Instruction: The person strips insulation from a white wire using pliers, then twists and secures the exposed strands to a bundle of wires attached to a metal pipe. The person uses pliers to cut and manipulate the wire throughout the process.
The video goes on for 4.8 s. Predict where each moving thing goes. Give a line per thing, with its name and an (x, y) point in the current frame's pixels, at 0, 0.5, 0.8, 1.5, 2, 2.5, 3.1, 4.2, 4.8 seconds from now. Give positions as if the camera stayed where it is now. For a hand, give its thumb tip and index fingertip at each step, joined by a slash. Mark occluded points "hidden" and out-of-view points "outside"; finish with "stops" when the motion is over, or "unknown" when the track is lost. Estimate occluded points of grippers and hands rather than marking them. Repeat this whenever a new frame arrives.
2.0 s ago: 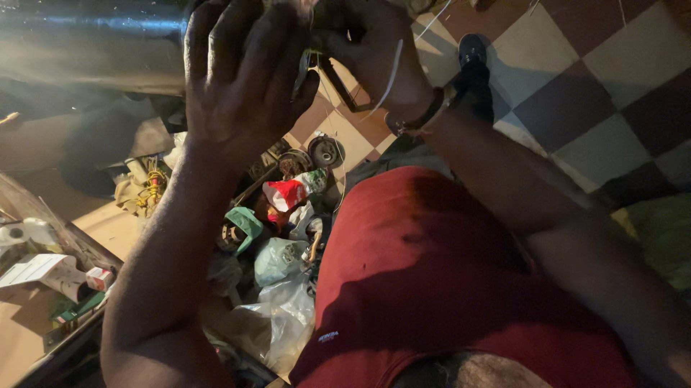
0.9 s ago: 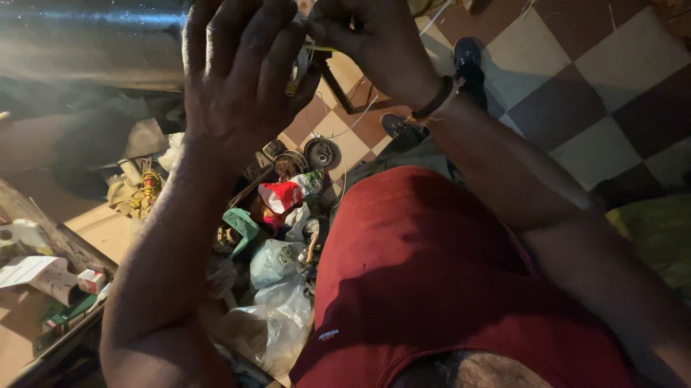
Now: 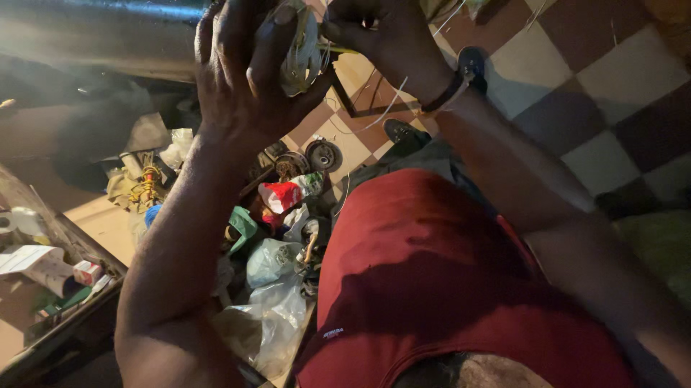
white wire: (391, 100) (386, 59) (416, 35) (385, 42) (358, 50) (361, 62) (363, 71) (354, 62) (370, 97)
left hand: (308, 79)/(283, 19) (323, 136)/(209, 20) (312, 164)/(226, 90) (383, 132)/(371, 127) (404, 103)/(385, 86) (396, 96)/(385, 99) (396, 94)/(389, 96) (393, 98)/(396, 99) (376, 117)/(374, 108)
right hand: (329, 28)/(331, 29) (404, 40)/(412, 40) (447, 62)/(456, 70) (446, 64)/(455, 68) (411, 62)/(413, 64) (408, 77)/(406, 75) (421, 72)/(406, 75) (430, 47)/(402, 51) (413, 95)/(386, 81)

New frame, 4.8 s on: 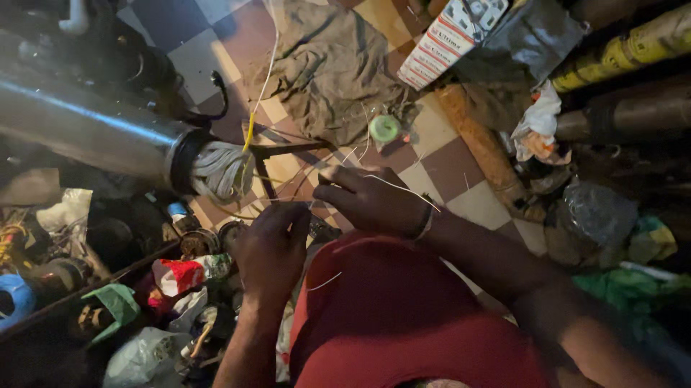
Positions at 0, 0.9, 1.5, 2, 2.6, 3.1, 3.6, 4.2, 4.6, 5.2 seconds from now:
teal-handled pliers: hidden hidden hidden hidden hidden (355, 210) (332, 183) stops
white wire: (302, 200) (247, 212) hidden hidden hidden (274, 169) stops
left hand: (305, 215)/(304, 209) (290, 229)/(287, 225) unknown
right hand: (333, 205)/(316, 192) (421, 209)/(417, 201) (407, 352)/(409, 351) (377, 310)/(385, 312) (393, 269)/(402, 266) (349, 213)/(356, 197) (331, 190)/(328, 171) (322, 187)/(326, 175) (323, 187)/(326, 176) (316, 188)/(324, 176)

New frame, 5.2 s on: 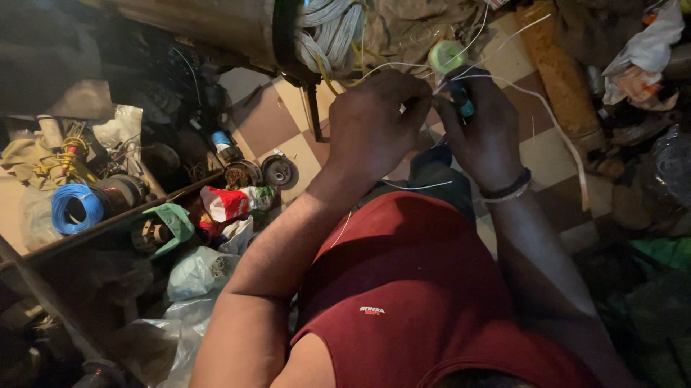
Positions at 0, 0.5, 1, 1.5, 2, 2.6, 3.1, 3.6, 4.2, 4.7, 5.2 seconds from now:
teal-handled pliers: (459, 95) (462, 105) (478, 95) (427, 143) (417, 116) (425, 120) (432, 125) (491, 92) (487, 105) (458, 67) (479, 50)
white wire: (402, 65) (403, 67) (401, 66) (377, 49) (377, 44) (393, 41) (396, 41) (393, 52) (377, 57) (380, 54) (392, 42)
left hand: (425, 96)/(428, 88) (431, 100)/(429, 93) (418, 98)/(419, 88) (398, 91)/(398, 84) (401, 85)/(402, 81) (420, 85)/(418, 80) (428, 83)/(425, 76) (430, 90)/(429, 77) (410, 98)/(416, 74) (400, 95)/(408, 76) (403, 89)/(407, 77)
right hand: (437, 98)/(451, 82) (444, 97)/(451, 88) (446, 102)/(446, 109) (409, 154)/(402, 128) (399, 128)/(398, 101) (397, 130)/(402, 114) (423, 144)/(414, 118) (460, 97)/(454, 77) (468, 118)/(465, 100) (414, 90)/(429, 100) (436, 69)/(434, 67)

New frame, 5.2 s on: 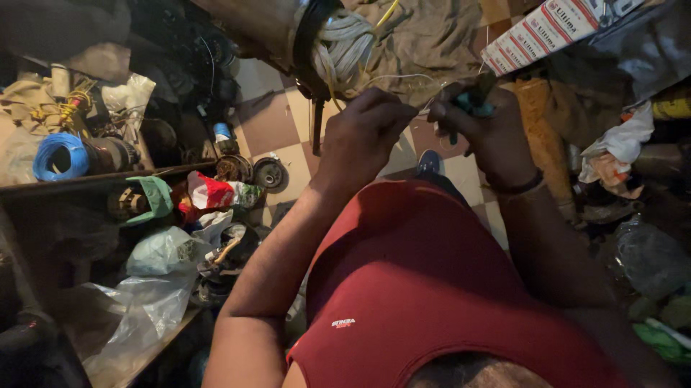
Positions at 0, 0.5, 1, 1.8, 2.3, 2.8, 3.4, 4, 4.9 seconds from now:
teal-handled pliers: (475, 100) (478, 91) (481, 84) (475, 87) (420, 71) (426, 38) outside (457, 46) (457, 31)
white wire: (405, 77) (410, 69) (442, 73) (403, 20) (407, 18) (419, 15) (413, 27) (447, 21) (440, 9)
left hand: (406, 117)/(411, 108) (403, 139)/(405, 116) (430, 82)/(431, 71) (387, 29)/(384, 18) (390, 32)/(388, 29) (401, 32)/(397, 26) (399, 49)/(394, 50) (431, 49)/(428, 44) (419, 30)/(419, 19)
right hand: (437, 108)/(435, 106) (439, 91)/(442, 78) (450, 86)/(447, 72) (488, 120)/(449, 62) (434, 98)/(415, 53) (434, 77)/(445, 31) outside (461, 72)/(473, 24) (462, 61)/(472, 19)

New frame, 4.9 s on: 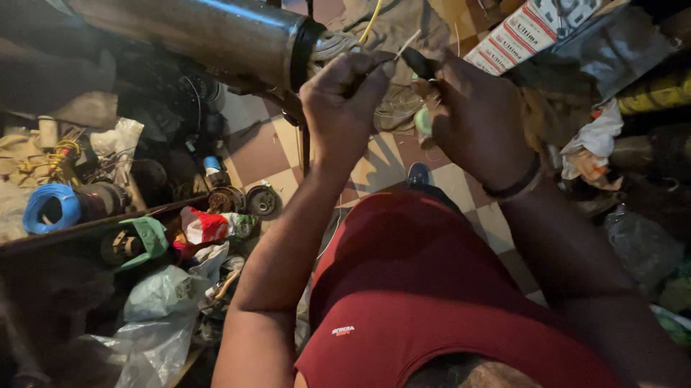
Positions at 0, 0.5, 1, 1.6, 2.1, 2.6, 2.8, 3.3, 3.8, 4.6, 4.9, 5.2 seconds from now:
teal-handled pliers: (420, 66) (423, 69) (415, 59) (405, 45) (452, 86) (489, 119) (472, 140) (461, 128) (454, 102) (456, 115) (450, 115) (453, 104)
white wire: (403, 50) (409, 56) (397, 43) (397, 32) (380, 46) (382, 65) (388, 56) stops
left hand: (387, 67)/(385, 59) (392, 85)/(399, 67) (380, 62)/(383, 52) (376, 49)/(379, 46) (369, 61)/(371, 57) (375, 95)/(357, 49) (344, 121)/(331, 101) (396, 184)/(398, 174) (397, 184)/(401, 175) (385, 144)/(354, 92) (388, 147)/(362, 95) (393, 151)/(379, 104)
right hand: (429, 90)/(431, 56) (432, 91)/(443, 65) (486, 41)/(495, 2) (416, 69)/(415, 45) unknown

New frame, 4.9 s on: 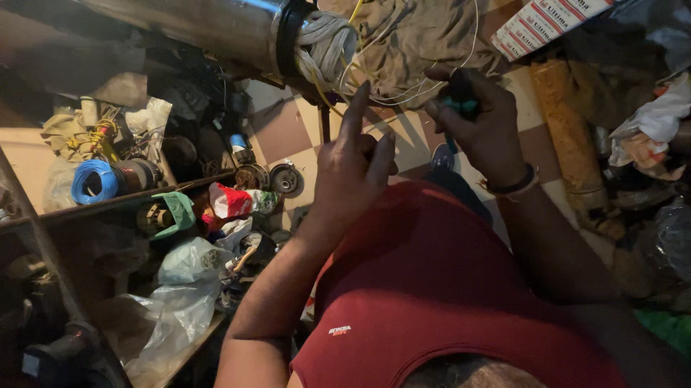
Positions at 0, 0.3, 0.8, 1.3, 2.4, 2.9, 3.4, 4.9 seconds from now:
teal-handled pliers: (459, 101) (463, 89) (449, 59) (482, 85) (459, 80) (548, 17) (465, 71) (460, 52)
white wire: (410, 95) (410, 95) (405, 81) (437, 90) (457, 66) (446, 58) (455, 55) (465, 30)
left hand: (387, 138)/(359, 82) (391, 142)/(375, 93) (418, 179)/(420, 154) (422, 103)/(432, 80) (439, 84)/(441, 77) (432, 71)/(435, 68) (441, 74)/(441, 69) (442, 48)/(444, 44)
right hand: (430, 105)/(433, 76) (436, 94)/(437, 70) (429, 55)/(427, 54) (460, 83)/(459, 80) (455, 90)/(461, 71) (524, 44)/(538, 29) (462, 87)/(472, 72) (450, 61)/(455, 45)

